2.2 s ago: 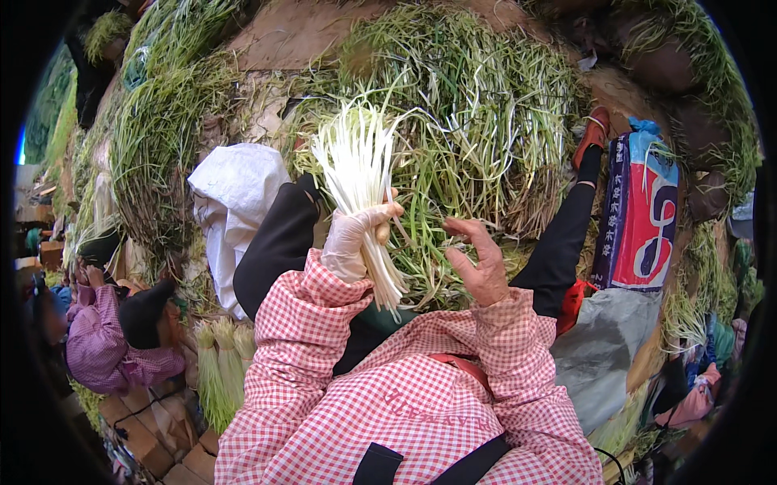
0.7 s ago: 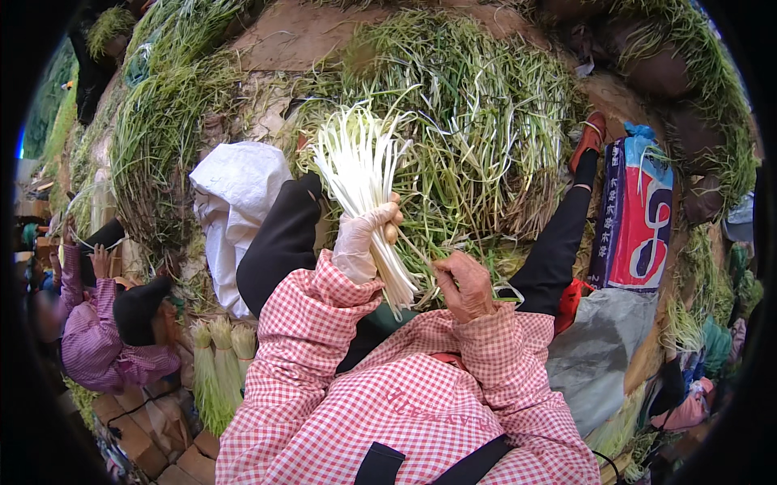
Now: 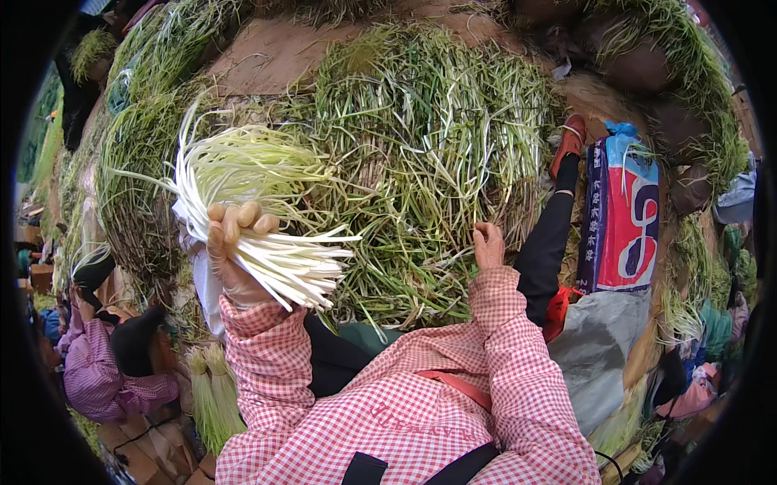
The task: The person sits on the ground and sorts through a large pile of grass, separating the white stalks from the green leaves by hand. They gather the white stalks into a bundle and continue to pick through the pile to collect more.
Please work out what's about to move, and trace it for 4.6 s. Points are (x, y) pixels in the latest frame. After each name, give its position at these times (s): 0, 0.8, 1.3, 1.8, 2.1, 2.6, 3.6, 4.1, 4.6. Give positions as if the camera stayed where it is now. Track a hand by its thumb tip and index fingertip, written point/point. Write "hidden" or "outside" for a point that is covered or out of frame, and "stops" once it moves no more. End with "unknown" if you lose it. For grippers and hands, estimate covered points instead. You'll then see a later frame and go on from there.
bundle of white stalks: (218, 224) (321, 220) (321, 223) (334, 227) (339, 229) (338, 226) (334, 225) (340, 232) (358, 234)
few green leafy stalks: hidden (431, 230) (419, 228) (426, 243) (433, 214) (501, 230) hidden hidden hidden
single leafy stalk: hidden hidden hidden hidden hidden hidden (407, 194) (431, 227) (399, 228)
left hand: (217, 229)/(219, 213) (349, 230)/(347, 222) (349, 234)/(348, 226) (367, 241)/(364, 233) (369, 241)/(368, 234) (368, 240)/(368, 234) (365, 243)/(368, 237) (379, 248)/(378, 243) (397, 252)/(392, 242)
right hand: (473, 230)/(474, 225) (423, 277)/(429, 256) (411, 253)/(418, 250) (424, 288)/(421, 280) (423, 246)/(426, 238) (472, 262)/(476, 252) (409, 221)/(410, 223) (426, 274)/(427, 262) (414, 272)/(413, 274)

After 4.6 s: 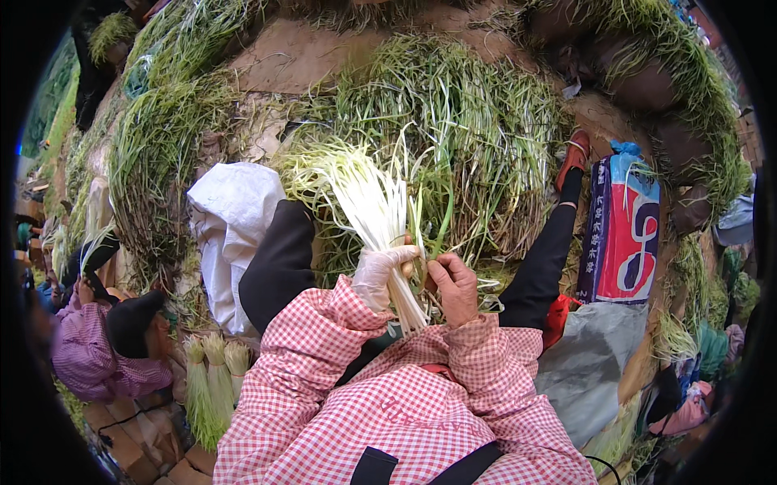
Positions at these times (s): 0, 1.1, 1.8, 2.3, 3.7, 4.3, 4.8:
bundle of white stalks: (380, 227) (372, 221) (328, 211) (310, 216) (340, 215) (364, 217) (386, 222)
single leafy stalk: (419, 224) (492, 231) (385, 248) (376, 256) hidden hidden hidden
single leafy stalk: hidden hidden hidden hidden (449, 233) (409, 236) (422, 222)
left hand: (415, 246)/(411, 237) (410, 250)/(407, 229) (351, 210)/(356, 209) (326, 208)/(334, 209) (366, 218)/(369, 212) (397, 236)/(391, 224) (417, 248)/(410, 237)
right hand: (429, 267)/(428, 269) (489, 229)/(492, 207) (446, 271)/(441, 276) (471, 252)/(472, 237) (449, 255)/(450, 244) (431, 286)/(435, 285) (428, 243)/(432, 239)

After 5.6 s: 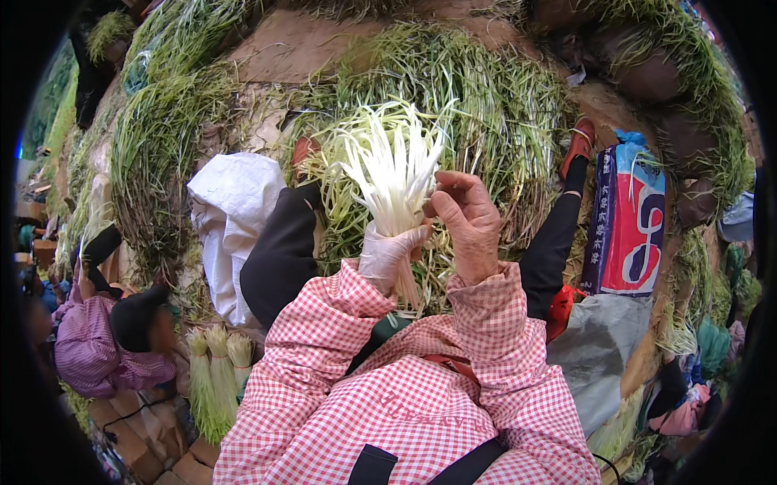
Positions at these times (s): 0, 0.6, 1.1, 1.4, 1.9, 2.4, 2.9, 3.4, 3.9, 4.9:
bundle of white stalks: (395, 204) (292, 195) (320, 198) (350, 205) (345, 200) (296, 191) (321, 193) (338, 190) (344, 194) (351, 202)
single leafy stalk: (430, 182) (361, 234) (375, 237) (452, 179) hidden hidden hidden hidden hidden hidden
single leafy stalk: hidden hidden hidden hidden hidden hidden (435, 153) (425, 159) (528, 169) (454, 156)
left hand: (429, 226)/(422, 213) (297, 182)/(311, 184) (333, 192)/(345, 190) (371, 201)/(381, 201) (365, 200)/(372, 192) (317, 192)/(319, 182) (345, 204)/(348, 200) (362, 208)/(364, 203) (367, 212)/(369, 207) (381, 219)/(383, 216)
right hand: (442, 195)/(442, 179) (450, 269)/(451, 277) (454, 251)/(456, 228) (491, 261)/(480, 245) (469, 250)/(474, 235) (414, 267)/(415, 259) (433, 206)/(442, 200) (425, 200)/(431, 194) (534, 211)/(528, 205) (443, 233)/(442, 224)

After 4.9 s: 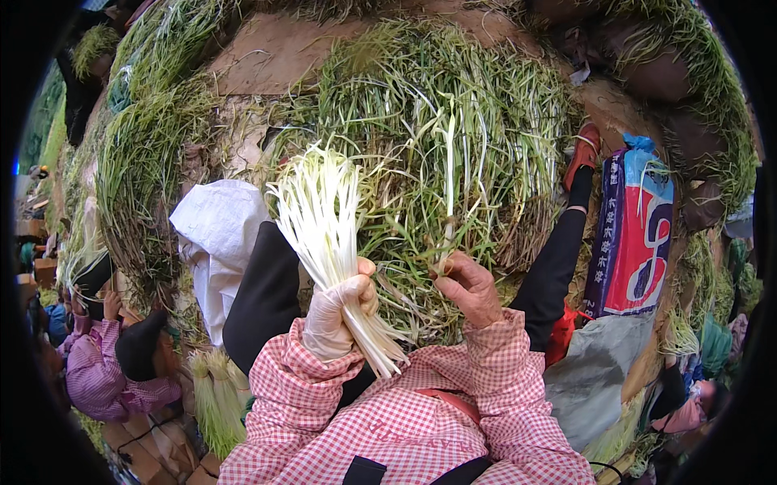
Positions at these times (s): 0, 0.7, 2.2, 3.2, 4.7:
bundle of white stalks: (331, 257) (361, 252) (327, 253) (296, 243) (340, 250)
single leafy stalk: (450, 188) (409, 243) (369, 250) (389, 287) hidden
left hand: (364, 279)/(368, 268) (395, 276)/(390, 258) (351, 253)/(352, 235) (304, 235)/(315, 222) (362, 249)/(373, 228)
right hand: (437, 276)/(437, 265) (409, 285)/(408, 268) (401, 311)/(398, 289) (459, 324)/(463, 322) (473, 307)/(454, 291)

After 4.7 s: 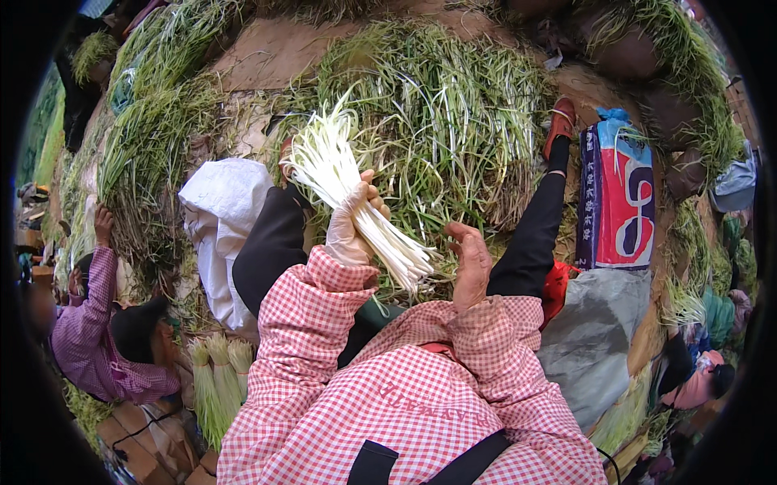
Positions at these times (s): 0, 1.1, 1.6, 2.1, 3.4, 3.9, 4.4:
bundle of white stalks: (342, 192) (158, 134) hidden hidden (401, 86) (356, 84) (358, 70)
left hand: (362, 185)/(370, 174) (126, 131)/(199, 67) unknown
right hand: (464, 235)/(445, 226) (446, 295)/(452, 281) (464, 340)/(474, 324) (483, 365)/(475, 355) (437, 183)/(426, 170) (368, 185)/(384, 168) (487, 166)/(494, 155)

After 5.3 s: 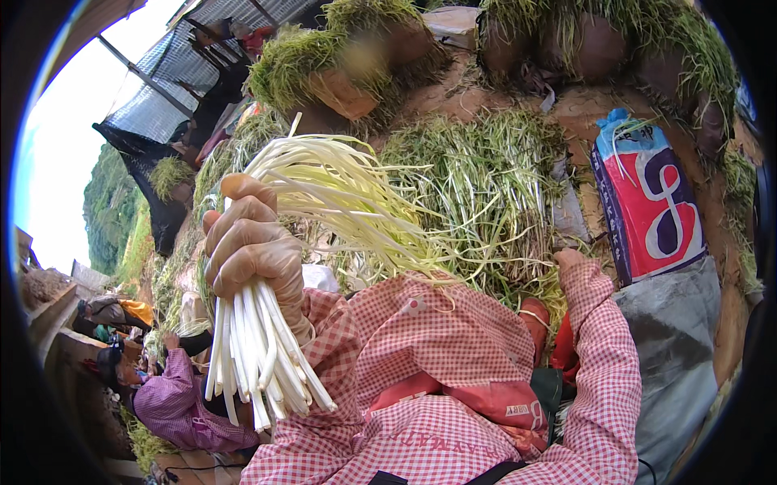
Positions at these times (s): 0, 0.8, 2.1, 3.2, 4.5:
bundle of white stalks: (267, 206) (313, 261) (326, 301) (301, 282) (305, 274)
left hand: (213, 210)/(225, 187) (268, 296)/(278, 282) (299, 330)/(311, 325) (276, 319)/(283, 323) (270, 324)/(279, 326)
right hand: (554, 263)/(556, 260) (432, 252)/(435, 242) (400, 267)/(402, 255) (540, 209)/(542, 201) (545, 198)/(544, 198)

